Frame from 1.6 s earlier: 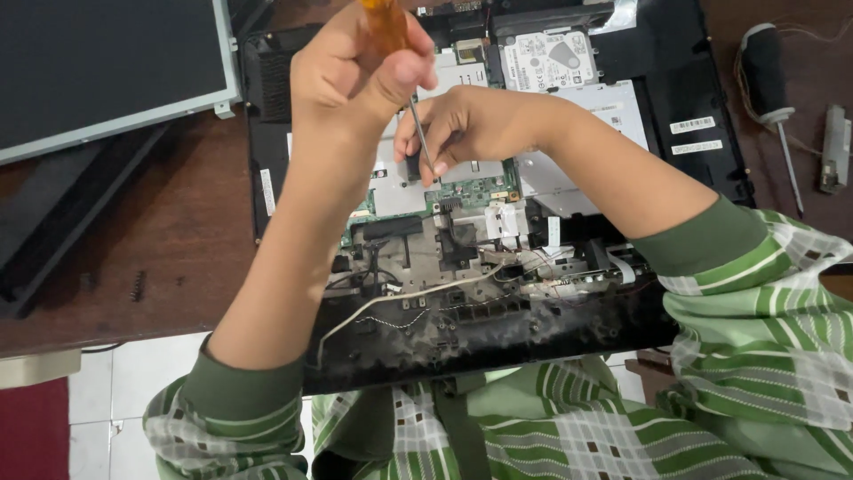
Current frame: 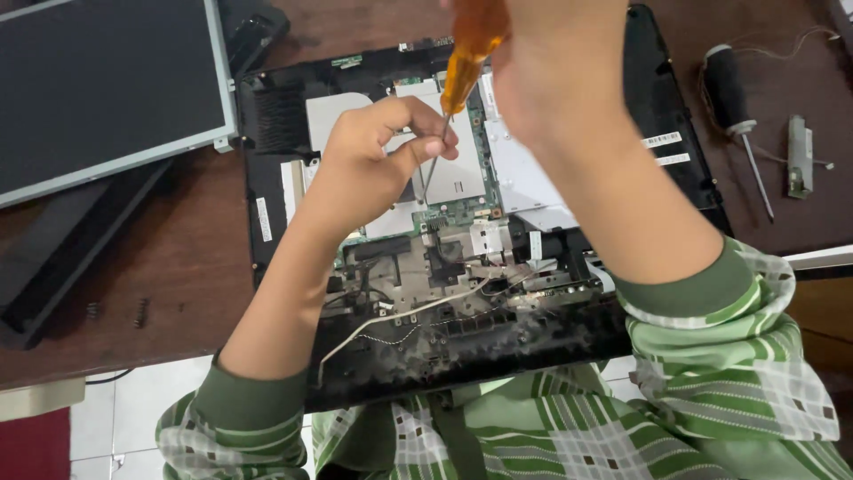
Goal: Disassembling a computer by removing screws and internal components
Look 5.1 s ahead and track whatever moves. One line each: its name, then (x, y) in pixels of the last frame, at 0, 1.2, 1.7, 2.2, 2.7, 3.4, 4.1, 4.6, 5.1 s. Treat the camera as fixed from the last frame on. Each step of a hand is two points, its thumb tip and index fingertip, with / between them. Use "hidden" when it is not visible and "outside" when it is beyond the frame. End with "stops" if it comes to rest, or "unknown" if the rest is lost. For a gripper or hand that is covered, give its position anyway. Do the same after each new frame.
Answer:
orange-handled screwdriver: (456, 96) (454, 85) (425, 93) (419, 94) (429, 82) (411, 92) (401, 100) (408, 99) (417, 90)
left hand: (442, 142)/(439, 143) (439, 163)/(439, 156) (435, 162)/(421, 163) (431, 154)/(400, 154) (439, 161)/(423, 159) (437, 169)/(399, 169) (438, 175)/(417, 167) (438, 173)/(400, 176) (441, 178)/(401, 170)

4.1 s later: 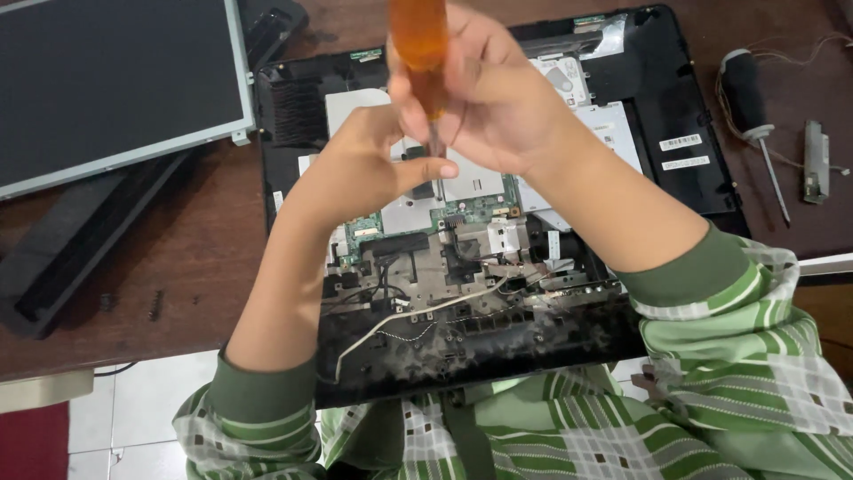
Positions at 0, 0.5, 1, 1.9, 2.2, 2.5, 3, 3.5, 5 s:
orange-handled screwdriver: (429, 93) (436, 92) (444, 83) (447, 90) (429, 77) (443, 96) (467, 94) (417, 80) (412, 86)
left hand: (459, 170)/(437, 161) (458, 168)/(420, 170) (461, 173)/(420, 164) (461, 169)/(429, 167) (454, 165)/(432, 164) (459, 174)/(435, 162) (462, 175)/(433, 173) (448, 165)/(428, 162) (451, 169)/(419, 102)
right hand: (441, 73)/(411, 68) (448, 63)/(422, 130) (450, 46)/(428, 101) (468, 9)/(398, 60) (428, 69)/(457, 85) (460, 24)/(406, 88) (450, 30)/(415, 69) (422, 60)/(397, 44) (433, 37)/(373, 56)

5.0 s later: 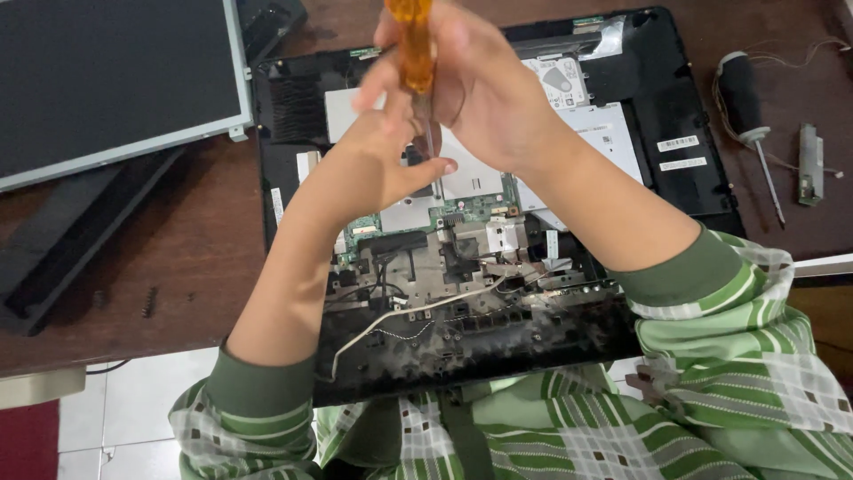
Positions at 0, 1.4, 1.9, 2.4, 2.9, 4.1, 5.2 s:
orange-handled screwdriver: (418, 80) (424, 79) (413, 83) (446, 86) (442, 82) (421, 85) (422, 73)
left hand: (454, 166)/(423, 97) (453, 168)/(423, 146) (454, 172)/(423, 164) (463, 185)/(439, 176) (463, 184)/(431, 167) (443, 177)/(436, 173) (428, 179)/(441, 191)
right hand: (445, 28)/(381, 48) (433, 54)/(398, 68) (436, 54)/(428, 65) (465, 18)/(408, 58) (446, 41)/(417, 71) (427, 53)/(397, 75) (429, 40)/(422, 59)

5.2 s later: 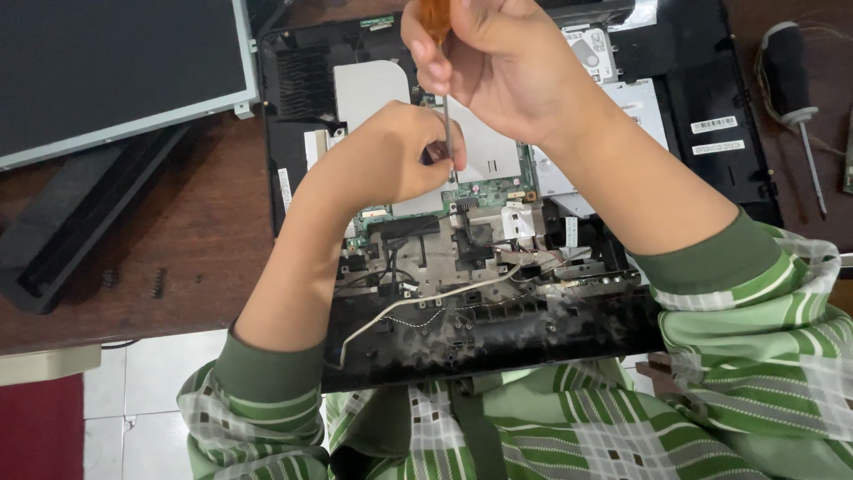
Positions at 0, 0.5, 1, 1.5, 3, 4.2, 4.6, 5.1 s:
orange-handled screwdriver: (439, 45) (459, 55) (479, 63) (470, 69) (481, 64) (483, 49) (487, 53) (463, 13)
left hand: (442, 162)/(455, 175) (445, 166)/(415, 172) (456, 169)/(445, 172) (460, 171)/(437, 176) (468, 176)/(454, 167) (473, 170)/(455, 170) (473, 170)/(459, 163) (450, 166)/(422, 168)
right hand: (449, 5)/(439, 29) (482, 9)/(454, 27) (491, 8)/(475, 59) outside/(462, 21) outside/(440, 55) outside/(444, 34) outside/(482, 82) outside

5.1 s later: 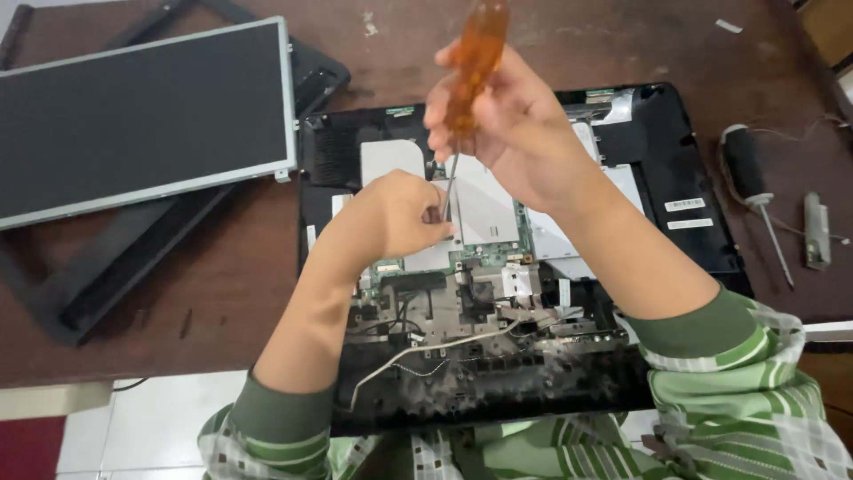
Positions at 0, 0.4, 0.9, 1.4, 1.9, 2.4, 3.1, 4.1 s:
orange-handled screwdriver: (462, 123) (453, 128) (443, 148) (439, 154) (442, 161) (437, 159) (425, 162) (422, 157)
left hand: (450, 231)/(426, 231) (445, 237)/(425, 237) (441, 230)/(415, 232) (438, 239)/(415, 240) (441, 237)/(418, 234) (446, 235)/(422, 226) (439, 236)/(409, 240) (442, 240)/(413, 239)
right hand: (479, 106)/(444, 63) (442, 146)/(421, 91) (443, 153)/(424, 109) (448, 154)/(437, 136) (454, 134)/(408, 133) (454, 143)/(439, 164) (439, 152)/(420, 157) (440, 139)/(404, 133)

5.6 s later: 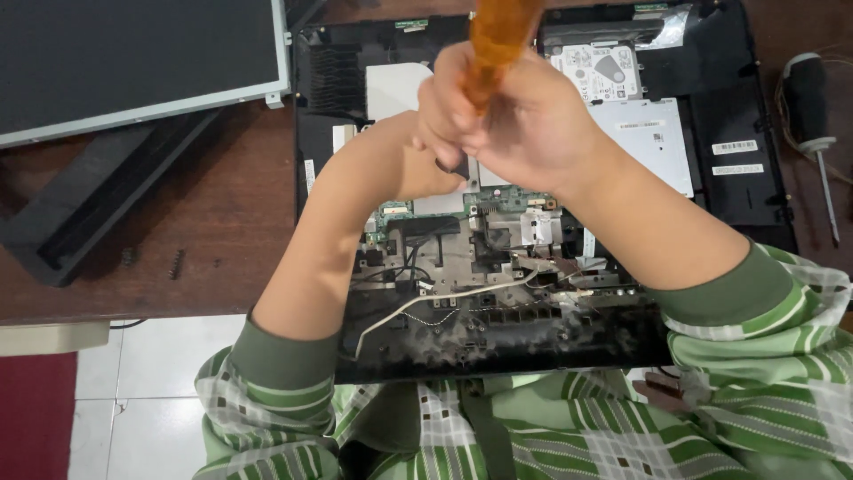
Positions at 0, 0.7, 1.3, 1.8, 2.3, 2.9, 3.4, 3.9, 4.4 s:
orange-handled screwdriver: (480, 88) (488, 58) outside outside outside (560, 43) (542, 41) (535, 46) (536, 37)
silver metal shield plate: (456, 139) (456, 139) (459, 126) (465, 125) (415, 103) (156, 66) (110, 42) (111, 42) (97, 36)
left hand: (456, 178)/(419, 173) (447, 190)/(436, 156) (459, 174)/(450, 121) (468, 176)/(465, 116) (421, 154)/(392, 87) (185, 98)/(153, 63) (161, 84)/(135, 72) (156, 86)/(121, 63) (138, 92)/(124, 69)
right hand: (467, 67)/(474, 124) outside/(498, 40) unknown

